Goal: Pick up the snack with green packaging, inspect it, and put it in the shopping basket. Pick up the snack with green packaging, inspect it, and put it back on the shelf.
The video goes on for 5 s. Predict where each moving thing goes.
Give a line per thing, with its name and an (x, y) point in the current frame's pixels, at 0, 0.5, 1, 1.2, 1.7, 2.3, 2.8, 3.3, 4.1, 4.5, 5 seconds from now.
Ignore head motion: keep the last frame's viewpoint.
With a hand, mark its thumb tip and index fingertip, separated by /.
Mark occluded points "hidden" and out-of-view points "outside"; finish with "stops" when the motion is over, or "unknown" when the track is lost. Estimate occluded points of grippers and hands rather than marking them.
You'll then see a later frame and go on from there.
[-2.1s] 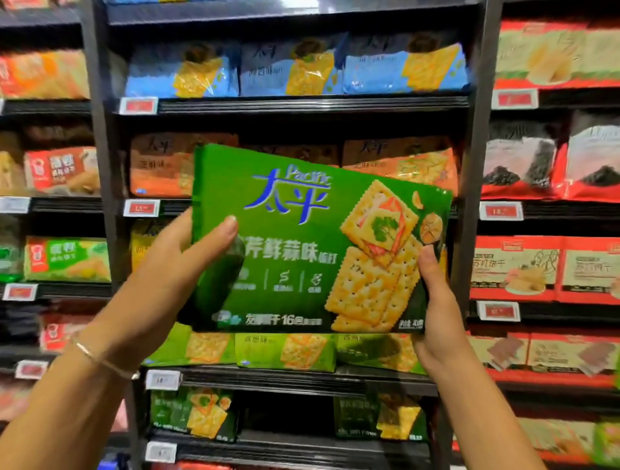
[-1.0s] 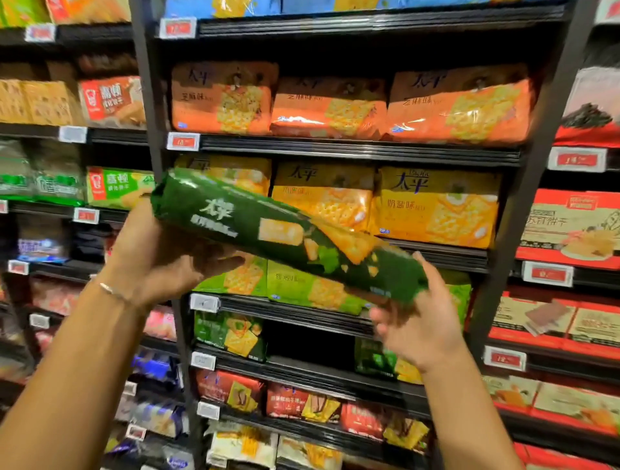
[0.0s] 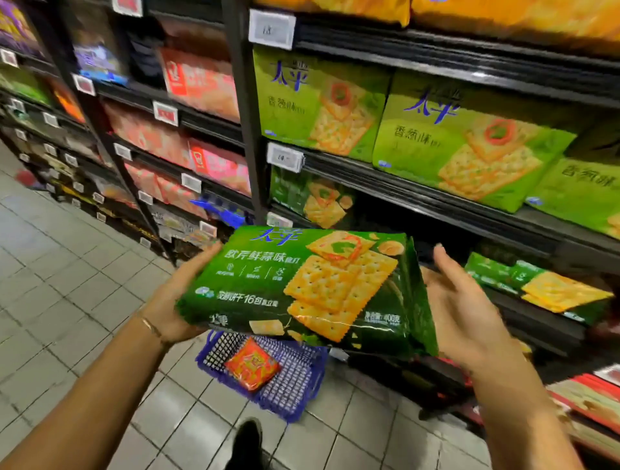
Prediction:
green Pacific cracker pack: (305, 289) (254, 343) (259, 369) (259, 367) (270, 377) stops
green Pacific cracker pack: (552, 291) (552, 291) (552, 291) (552, 291) (552, 291) (552, 291) (550, 283) (528, 284) (420, 328) (391, 355) (410, 362)
left hand: (223, 249)/(249, 254) (222, 324)/(225, 332) (240, 349)/(238, 361) (240, 346)/(240, 358) (263, 289)/(266, 287) (437, 272)/(434, 263) (481, 259)/(488, 258) (488, 249)/(481, 248) (347, 280)/(366, 297) (319, 300)/(343, 318) (334, 305)/(355, 320)
right hand: (430, 249)/(380, 263) (295, 330)/(288, 335) (286, 364)/(280, 367) (289, 363)/(282, 367) (332, 309)/(312, 316) (562, 326)/(525, 322) (619, 307)/(599, 310) (598, 307)/(568, 310) (519, 317)/(494, 336) (489, 344)/(487, 366) (522, 337)/(496, 351)

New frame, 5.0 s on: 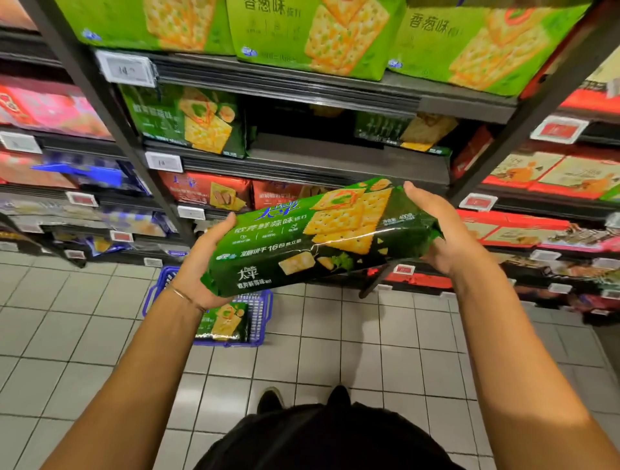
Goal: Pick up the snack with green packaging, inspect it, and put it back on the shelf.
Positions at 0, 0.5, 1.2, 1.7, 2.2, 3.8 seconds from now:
green Pacific cracker pack: (320, 235) (364, 210) (377, 207) (370, 221) (370, 216) (373, 223)
left hand: (240, 214)/(268, 224) (271, 140)/(314, 168) (296, 131)/(337, 163) (323, 230)/(327, 184) (313, 170)/(331, 181) (376, 209)/(363, 205)
right hand: (400, 183)/(385, 203) (391, 242)/(387, 251) (401, 229)/(386, 250) (425, 222)/(411, 199) (425, 199)/(411, 196) (353, 220)/(345, 232)

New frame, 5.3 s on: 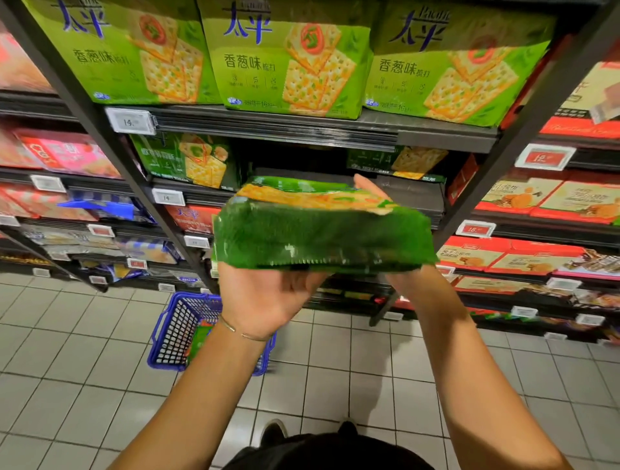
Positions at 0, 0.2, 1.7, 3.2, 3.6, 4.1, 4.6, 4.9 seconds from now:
green Pacific cracker pack: (325, 225) (307, 191) (345, 218) (389, 245) (397, 242) (377, 216) (368, 198) (381, 184)
left hand: (276, 222)/(318, 217) (256, 203)/(330, 216) (253, 157)/(294, 164) (356, 267)/(371, 282) (328, 247)/(345, 248) (347, 246)/(322, 222) (332, 210)/(315, 188) (353, 180)/(335, 176)
right hand: (378, 249)/(385, 241) (363, 203)/(349, 205) (384, 239)/(365, 223) (462, 166)/(419, 184) (469, 190)/(432, 192) (433, 234)/(433, 197) (424, 223)/(417, 196) (426, 176)/(432, 169)

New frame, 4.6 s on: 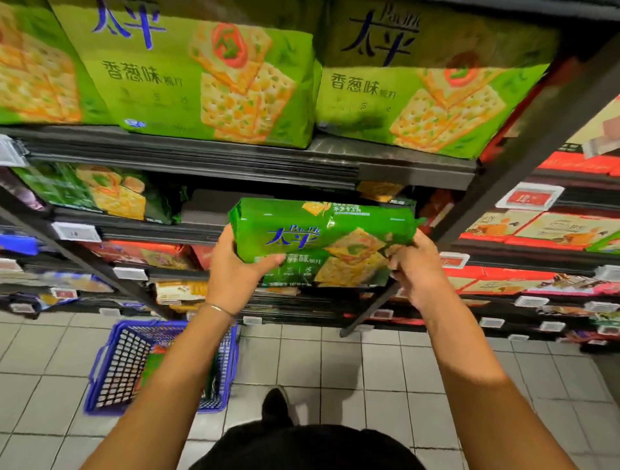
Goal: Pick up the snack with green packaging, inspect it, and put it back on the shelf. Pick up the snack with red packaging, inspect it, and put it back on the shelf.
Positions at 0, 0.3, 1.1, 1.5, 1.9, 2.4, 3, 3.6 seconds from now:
green Pacific cracker pack: (325, 242) (341, 219) (352, 204) (357, 202) stops
red and cream cocoa biscuit box: (496, 226) (496, 226) (496, 226) (496, 226) (496, 226) (490, 227) (491, 232) (543, 288)
left hand: (280, 260)/(259, 231) (308, 214)/(286, 209) (315, 208)/(303, 217) (384, 251)/(376, 240) (464, 271)/(465, 261) (488, 221)/(482, 236) (497, 229)/(479, 231) (503, 268)/(500, 279)
right hand: (392, 269)/(383, 238) (393, 210)/(401, 201) (395, 231)/(400, 225) (504, 240)/(513, 227) (505, 230)/(511, 225) (514, 239)/(530, 212) (504, 233)/(536, 216) outside/(591, 253)

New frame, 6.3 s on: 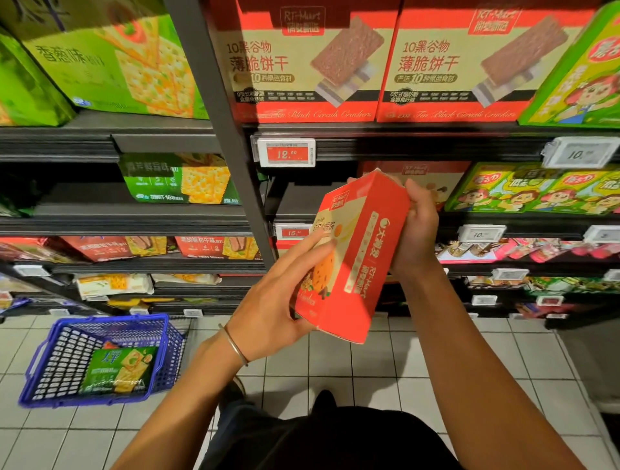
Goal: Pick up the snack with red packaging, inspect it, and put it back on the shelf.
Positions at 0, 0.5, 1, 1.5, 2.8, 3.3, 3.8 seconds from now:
red and cream cocoa biscuit box: (353, 254) (325, 239) (323, 246) (309, 253) (312, 193) (311, 190) (311, 186)
left hand: (333, 316)/(327, 241) (292, 297)/(285, 247) (287, 307)/(285, 260) (248, 264)/(272, 257) (290, 174)/(275, 181) unknown
right hand: (401, 179)/(367, 181) (399, 176)/(356, 177) (389, 191)/(362, 176) (369, 204)/(355, 191) (348, 170)/(355, 180) unknown

